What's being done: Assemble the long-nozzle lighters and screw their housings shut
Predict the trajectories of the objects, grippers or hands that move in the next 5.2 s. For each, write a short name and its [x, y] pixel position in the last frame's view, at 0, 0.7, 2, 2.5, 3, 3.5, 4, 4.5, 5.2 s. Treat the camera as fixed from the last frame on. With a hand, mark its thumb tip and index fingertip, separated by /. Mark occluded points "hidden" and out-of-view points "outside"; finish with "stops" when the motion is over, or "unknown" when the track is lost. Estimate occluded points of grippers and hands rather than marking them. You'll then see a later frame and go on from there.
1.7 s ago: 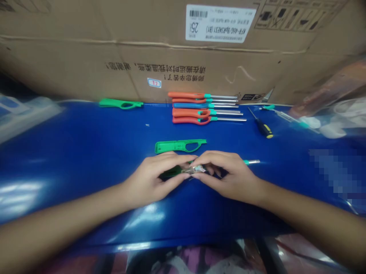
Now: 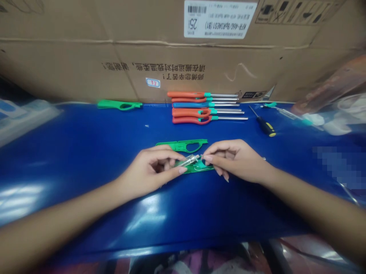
right hand: [202, 160]/[203, 161] [203, 162]/[204, 164] [202, 163]/[204, 166] [202, 162]/[204, 166] [201, 163]/[204, 166] [201, 163]/[204, 167] [200, 165]/[204, 169] [200, 165]/[203, 169] [202, 163]/[201, 164]

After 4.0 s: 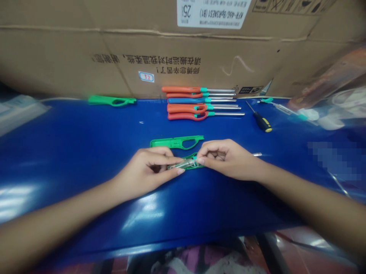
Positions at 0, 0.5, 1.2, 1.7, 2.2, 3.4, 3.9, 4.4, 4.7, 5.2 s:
left hand: [182, 170]/[190, 161] [182, 171]/[190, 161] [181, 169]/[188, 158] [182, 170]/[189, 159] [182, 169]/[189, 159] [174, 169]/[181, 166] stops
right hand: [195, 162]/[199, 166] [195, 162]/[199, 166] [197, 160]/[197, 161] [196, 162]/[196, 163] [194, 160]/[196, 163] [202, 160]/[198, 158] [206, 167]/[191, 164] [204, 179]/[185, 165] [206, 168]/[189, 156] [209, 162]/[197, 157]

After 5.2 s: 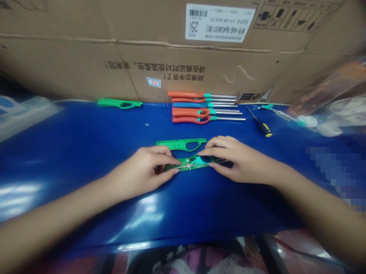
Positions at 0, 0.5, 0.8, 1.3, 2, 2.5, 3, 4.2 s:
green housing cover half: [181, 145] [181, 145] [181, 145] [181, 145] [182, 145] [191, 144] [206, 139] [205, 141]
clear lighter fuel tank: [180, 165] hidden hidden hidden [179, 158] [179, 158] [176, 158] [178, 161]
left hand: [178, 170]/[184, 168] [182, 177]/[195, 167] [183, 176]/[197, 163] [183, 176]/[195, 162] [174, 153]/[178, 144] [176, 156]/[181, 145] [178, 163]/[183, 145] [179, 165]/[185, 161]
right hand: [212, 164]/[200, 158] [217, 162]/[216, 165] [216, 162]/[216, 165] [213, 163]/[212, 164] [218, 149]/[199, 148] [214, 147]/[215, 146] [215, 143]/[210, 133] [210, 149]/[209, 140]

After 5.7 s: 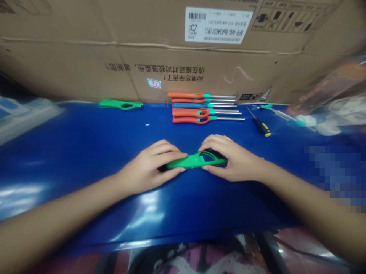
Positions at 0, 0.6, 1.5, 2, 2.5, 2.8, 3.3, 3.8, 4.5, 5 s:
green long-nozzle lighter body: [196, 162] [196, 163] [195, 161] [195, 159] [194, 155] [194, 161] [193, 152] [194, 155] [188, 138] [188, 140]
green housing cover half: [193, 160] [192, 161] [192, 159] [191, 158] [190, 154] [189, 160] [186, 152] [188, 155] [179, 141] [180, 142]
left hand: [182, 169]/[191, 159] [182, 170]/[190, 160] [182, 169]/[192, 160] [182, 168]/[190, 158] [183, 160]/[187, 150] [185, 171]/[191, 160] [181, 162]/[185, 152] [179, 163]/[188, 153] [173, 150]/[177, 141] [174, 151]/[178, 141]
right hand: [206, 167]/[201, 157] [204, 167]/[198, 156] [207, 164]/[202, 162] [207, 161]/[203, 158] [203, 164]/[196, 148] [205, 163]/[197, 160] [209, 154]/[207, 151] [209, 156]/[205, 149] [230, 133]/[230, 129] [227, 138]/[226, 133]

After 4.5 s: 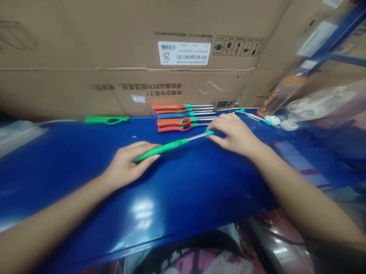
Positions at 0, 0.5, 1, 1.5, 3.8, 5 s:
green long-nozzle lighter body: [172, 145] [172, 147] [174, 157] [173, 166] [184, 156] [182, 160]
green housing cover half: [163, 148] [164, 149] [165, 160] [166, 169] [178, 158] [182, 160]
black and yellow screwdriver: [235, 129] [235, 129] [235, 129] [235, 129] hidden [141, 131]
left hand: [158, 158]/[161, 149] [158, 158]/[163, 149] [163, 168]/[166, 164] [164, 177]/[168, 173] [164, 168]/[166, 157] [138, 151]/[134, 141]
right hand: [208, 137]/[208, 134] [205, 142]/[204, 138] [192, 156]/[189, 151] [193, 162]/[191, 161] unknown

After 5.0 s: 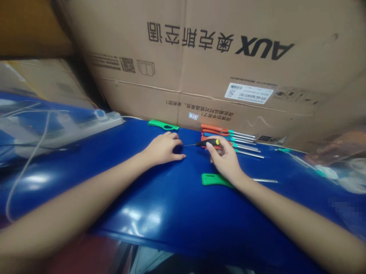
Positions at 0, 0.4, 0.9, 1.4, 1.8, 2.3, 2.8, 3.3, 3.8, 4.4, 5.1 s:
green long-nozzle lighter body: [220, 180] [220, 180] [220, 180] [220, 180] [220, 180] [220, 180] [220, 180] [220, 180] [227, 179] [242, 191] [240, 191]
green housing cover half: [217, 180] [217, 180] [217, 180] [217, 180] [217, 180] [217, 180] [217, 180] [217, 180] [221, 179] [237, 190] [235, 192]
black and yellow screwdriver: [206, 143] [222, 145] [259, 155] [256, 157] [255, 158] [254, 159] [254, 168] [261, 171] [275, 162] [333, 180] [297, 174]
tiny silver screw: hidden [187, 152] [208, 158] [211, 164] [210, 171] [209, 172] [212, 181] [214, 191] [224, 179] hidden hidden
left hand: [185, 156]/[182, 147] [191, 158]/[190, 147] [206, 159]/[211, 164] [213, 167]/[211, 164] [210, 174]/[208, 173] [209, 176]/[208, 176] [205, 181]/[204, 184] [208, 197]/[208, 201] [210, 186]/[218, 172] [235, 205]/[238, 188] [234, 202]/[239, 188]
right hand: [206, 144]/[207, 140] [226, 143]/[225, 142] [268, 155]/[263, 151] [262, 158]/[257, 154] [261, 155]/[255, 155] [260, 156]/[254, 157] [251, 178]/[248, 167] [244, 191]/[261, 163] [255, 170]/[272, 149] [264, 178]/[279, 156] [262, 181]/[278, 162]

